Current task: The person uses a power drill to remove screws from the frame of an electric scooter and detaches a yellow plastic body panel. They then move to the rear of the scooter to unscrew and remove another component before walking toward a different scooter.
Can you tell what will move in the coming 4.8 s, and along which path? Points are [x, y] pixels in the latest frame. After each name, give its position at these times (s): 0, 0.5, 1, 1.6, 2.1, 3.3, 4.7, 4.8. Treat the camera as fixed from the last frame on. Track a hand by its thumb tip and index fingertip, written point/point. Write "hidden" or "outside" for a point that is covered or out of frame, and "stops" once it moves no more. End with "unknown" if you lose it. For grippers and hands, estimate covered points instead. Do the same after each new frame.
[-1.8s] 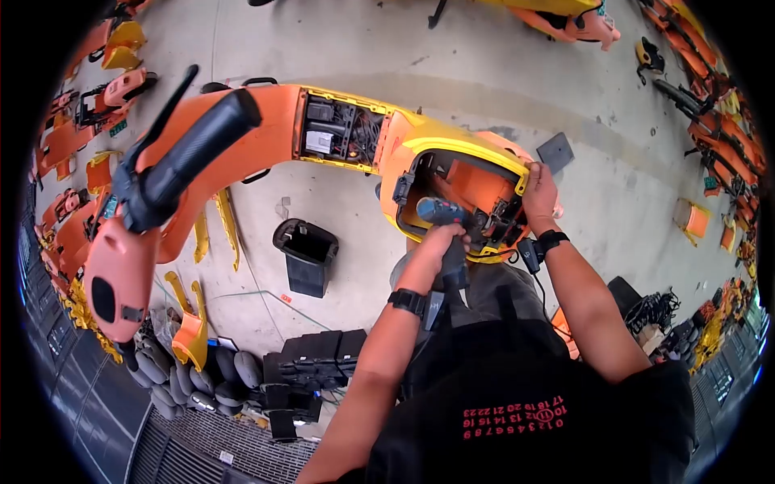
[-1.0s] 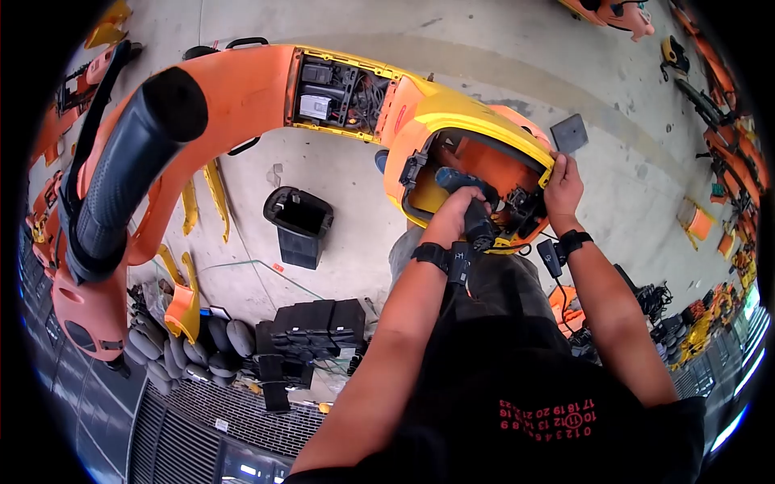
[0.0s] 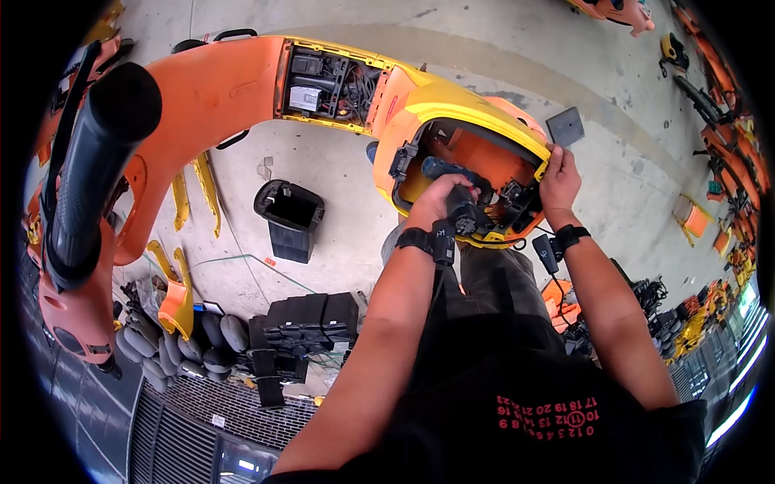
blue and black cordless drill: [458, 181] [456, 181] [456, 180] [457, 181] [460, 178] [381, 315] [345, 395] [316, 387]
left hand: [468, 178]/[471, 178] [465, 169]/[464, 174] [466, 172]/[463, 172] [468, 172]/[466, 176] [473, 176]/[471, 177] [401, 342]/[416, 311] [356, 407]/[373, 384] [331, 398]/[343, 378]
right hand: [557, 146]/[552, 146] [558, 146]/[552, 145] [557, 147]/[552, 145] [559, 145]/[556, 143] [559, 146]/[554, 145] [570, 158]/[562, 157] [498, 330]/[477, 344] [490, 321]/[474, 330]

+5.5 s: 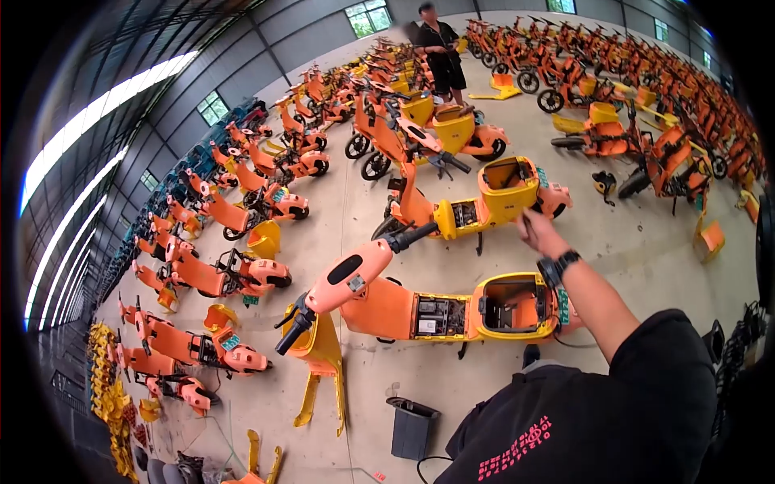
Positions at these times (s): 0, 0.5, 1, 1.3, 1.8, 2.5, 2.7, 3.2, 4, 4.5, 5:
blue and black cordless drill: [446, 437] [441, 476] outside outside [423, 448] [377, 363] [399, 368] [461, 358] [568, 404] [561, 392] [572, 412]
left hand: [446, 442]/[446, 443] [455, 475]/[454, 473] outside outside [434, 448]/[430, 448] [391, 368]/[387, 360] [409, 376]/[405, 365] [435, 385]/[440, 361] [381, 469]/[381, 469] [382, 419]/[387, 420] [387, 458]/[390, 459]
right hand: [523, 204]/[521, 214] [457, 324]/[458, 329] [452, 291]/[459, 292] [414, 383]/[422, 382] [458, 330]/[457, 328] [379, 367]/[377, 359] [398, 372]/[394, 361] [449, 363]/[446, 365] [563, 415]/[566, 418] [553, 408]/[559, 406] [566, 430]/[570, 428]

